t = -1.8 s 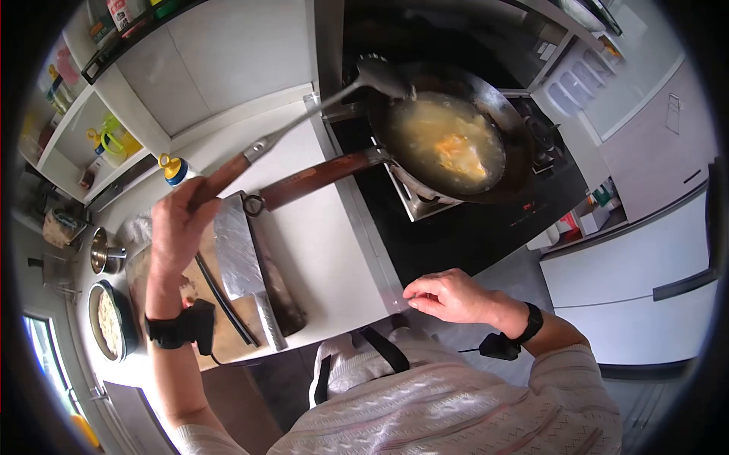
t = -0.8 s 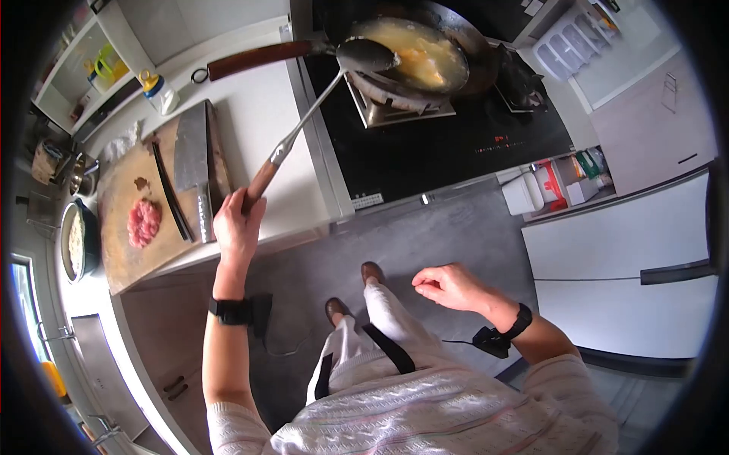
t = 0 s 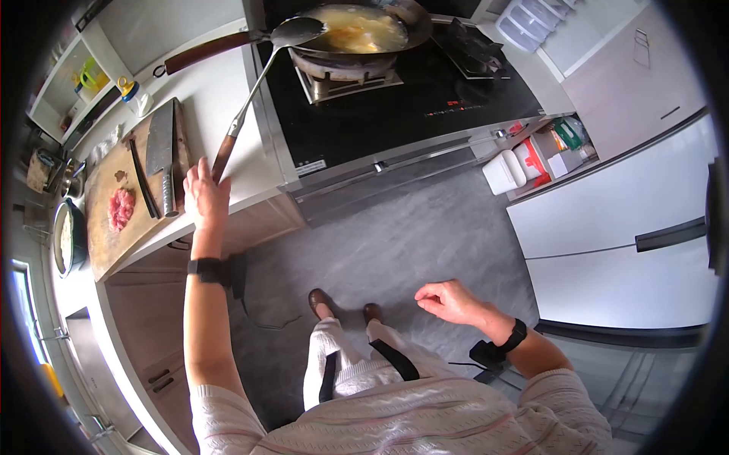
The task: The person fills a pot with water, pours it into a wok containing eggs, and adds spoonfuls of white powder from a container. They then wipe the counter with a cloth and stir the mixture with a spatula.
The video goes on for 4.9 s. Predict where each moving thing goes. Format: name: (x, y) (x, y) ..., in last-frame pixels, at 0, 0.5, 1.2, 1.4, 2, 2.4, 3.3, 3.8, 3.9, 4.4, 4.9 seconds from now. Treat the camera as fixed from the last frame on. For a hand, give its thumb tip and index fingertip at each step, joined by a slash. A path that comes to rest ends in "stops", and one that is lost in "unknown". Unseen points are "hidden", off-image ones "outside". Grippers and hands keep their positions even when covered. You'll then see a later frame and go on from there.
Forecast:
white cloth: (105, 146) (105, 146) (105, 146) (105, 146) (105, 146) (105, 146) (103, 121) (187, 260) (238, 250) (391, 120) (299, 148)
left hand: (223, 182)/(204, 157) (310, 386)/(300, 378) (303, 392)/(294, 387) (296, 411)/(290, 408) (213, 391)/(209, 386) (223, 391)/(221, 388) (216, 387)/(218, 388) (219, 386)/(219, 382) (227, 395)/(227, 392) (230, 376)/(229, 372) (254, 382)/(252, 380)
right hand: (420, 303)/(418, 298) (472, 321)/(472, 325) (443, 314)/(442, 315) (435, 310)/(435, 311) (250, 291)/(255, 289) (70, 187)/(75, 187) (88, 121)/(91, 117) (160, 242)/(155, 235) (220, 241)/(214, 229) (385, 104)/(394, 102) (292, 149)/(289, 135)

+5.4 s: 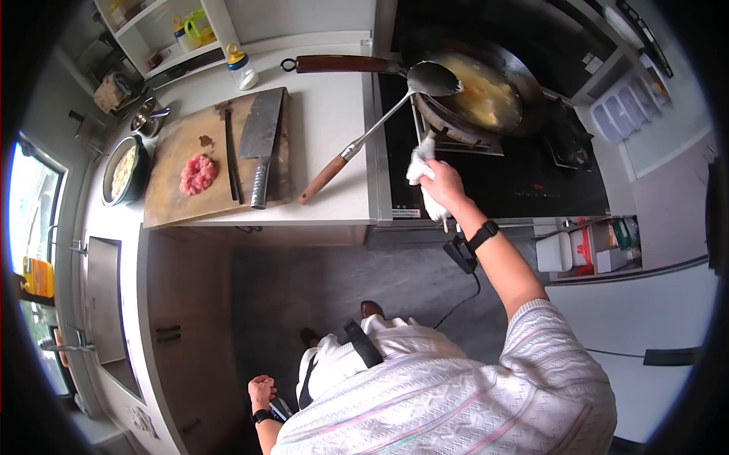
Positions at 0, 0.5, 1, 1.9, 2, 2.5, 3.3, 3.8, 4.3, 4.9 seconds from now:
white cloth: (425, 174) (384, 200) (372, 124) (323, 168) (311, 106) (310, 85) stops
left hand: (271, 380)/(268, 378) (278, 386)/(276, 384) (279, 394)/(276, 392) (273, 382)/(271, 380) (272, 388)/(270, 386) (250, 364)/(250, 362) (191, 219)/(191, 214) (164, 197)/(166, 194) (165, 197)/(166, 193) unknown
right hand: (423, 178)/(424, 163) (388, 187)/(375, 177) (379, 145)/(372, 133) (322, 145)/(312, 148) (325, 93)/(315, 92) (339, 251)/(337, 246) (368, 202)/(375, 200) stops

